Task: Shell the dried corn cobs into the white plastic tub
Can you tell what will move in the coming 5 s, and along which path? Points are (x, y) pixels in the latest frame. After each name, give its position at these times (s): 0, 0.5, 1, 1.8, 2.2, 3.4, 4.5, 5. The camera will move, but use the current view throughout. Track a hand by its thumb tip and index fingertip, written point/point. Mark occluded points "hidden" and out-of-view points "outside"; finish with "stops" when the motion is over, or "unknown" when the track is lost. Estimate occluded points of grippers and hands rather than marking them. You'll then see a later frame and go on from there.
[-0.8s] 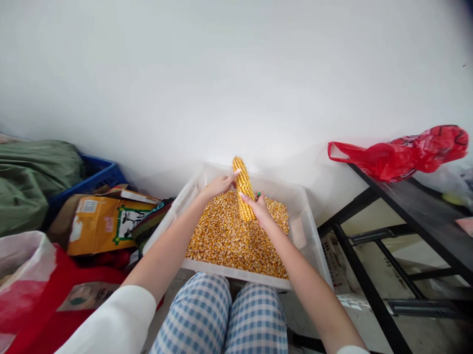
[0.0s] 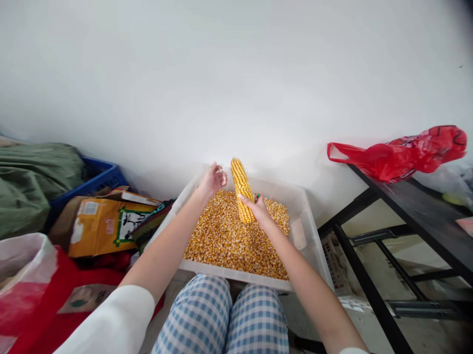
yellow dried corn cob: (243, 190) (246, 189) (240, 191) (242, 189) (241, 190) (243, 191) (252, 198) (254, 199)
left hand: (217, 162)/(222, 173) (237, 176)/(231, 187) (227, 168)/(228, 179) (232, 176)/(227, 192) (224, 174)/(224, 181) (225, 164)/(226, 179) (133, 224)/(127, 242) unknown
right hand: (245, 199)/(253, 197) (247, 196)/(253, 195) (242, 201)/(251, 198) (247, 204)/(255, 196) (248, 204)/(255, 195) (252, 194)/(245, 197) (260, 199)/(251, 198) (262, 199)/(253, 199)

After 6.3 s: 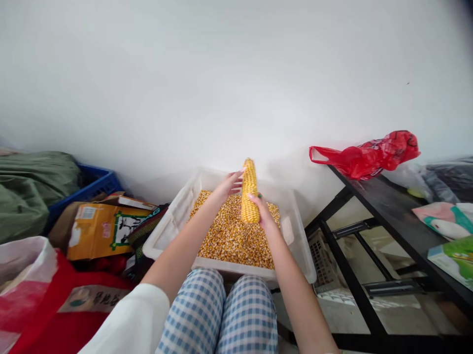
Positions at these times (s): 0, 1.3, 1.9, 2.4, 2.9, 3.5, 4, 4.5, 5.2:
yellow dried corn cob: (250, 192) (229, 214) (230, 217) (235, 219) (237, 218) (237, 218) (232, 218) stops
left hand: (243, 171)/(243, 176) (241, 187)/(241, 192) (243, 191)/(245, 197) (247, 186)/(248, 197) (246, 186)/(249, 197) (248, 188)/(251, 201) (241, 188)/(245, 199) (242, 188)/(245, 200) (246, 193)/(248, 202)
right hand: (251, 198)/(250, 197) (257, 187)/(249, 197) (255, 192)/(249, 199) (253, 193)/(249, 199) unknown

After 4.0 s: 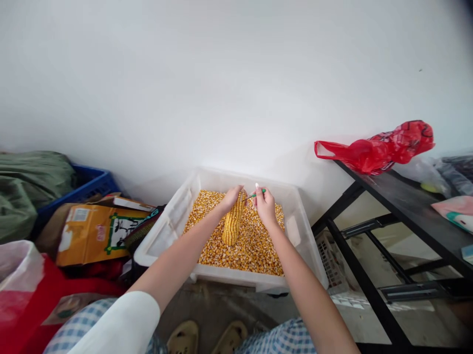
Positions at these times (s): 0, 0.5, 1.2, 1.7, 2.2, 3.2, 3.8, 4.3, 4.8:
left hand: (243, 185)/(247, 197) (244, 186)/(248, 198) (248, 191)/(251, 200) (253, 193)/(253, 203) unknown

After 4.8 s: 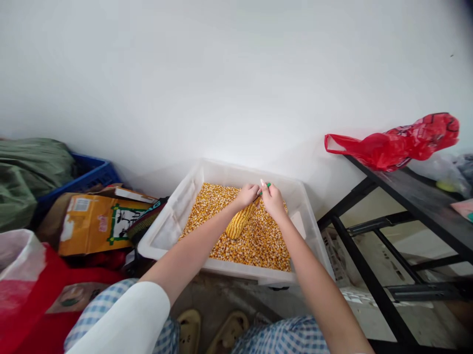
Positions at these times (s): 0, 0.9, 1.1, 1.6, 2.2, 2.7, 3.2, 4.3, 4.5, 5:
green-handled screwdriver: (260, 192) (256, 193) (258, 194) (256, 193) (259, 193) (255, 191) (251, 195) (249, 198) (247, 197) (251, 196)
left hand: (259, 187)/(258, 197) (253, 185)/(253, 195) (256, 186)/(255, 196) (254, 185)/(254, 194) (258, 186)/(256, 196) (252, 182)/(251, 192) (250, 186)/(250, 194) (252, 187)/(247, 199) (250, 183)/(247, 198) (252, 184)/(254, 195)
right hand: (264, 184)/(261, 192) (259, 186)/(257, 193) (261, 185)/(259, 193) (260, 186)/(257, 194) (262, 183)/(260, 191) (256, 187)/(254, 187) (255, 189)/(251, 193) (252, 194)/(249, 196) (251, 194)/(248, 197) (255, 184)/(253, 186)

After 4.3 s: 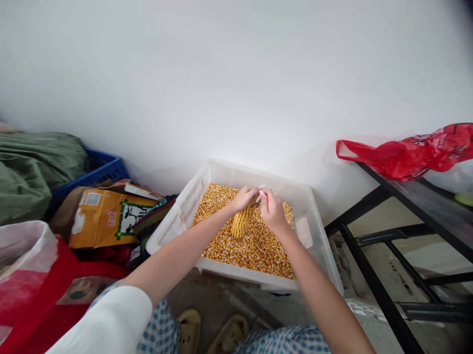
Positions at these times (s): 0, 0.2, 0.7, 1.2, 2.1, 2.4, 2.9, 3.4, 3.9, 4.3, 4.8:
left hand: (261, 189)/(256, 202) (259, 185)/(255, 200) (261, 187)/(263, 198) (261, 189)/(262, 201) (264, 191)/(262, 204) (263, 191)/(263, 203) (257, 188)/(260, 199) (256, 187)/(259, 198) (256, 187)/(256, 198) (252, 184)/(255, 196) (249, 183)/(252, 196)
right hand: (262, 197)/(259, 199) (261, 197)/(257, 200) (265, 187)/(262, 189) (272, 187)/(267, 190) (268, 194)/(264, 194) (269, 193)/(265, 195) (261, 201)/(258, 201) (264, 198)/(260, 198) (261, 190)/(257, 192) (259, 185)/(255, 187) (253, 191)/(252, 193)

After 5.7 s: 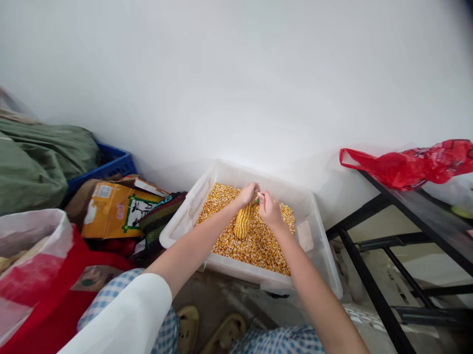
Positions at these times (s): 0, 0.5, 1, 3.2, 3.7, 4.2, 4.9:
yellow dried corn cob: (244, 216) (242, 218) (245, 219) (229, 213) stops
green-handled screwdriver: (256, 201) hidden hidden (260, 228) stops
left hand: (257, 183)/(259, 194) (255, 185)/(257, 195) (258, 185)/(260, 198) (229, 321)/(236, 324) (234, 324)/(232, 330) (238, 320)/(237, 310) outside

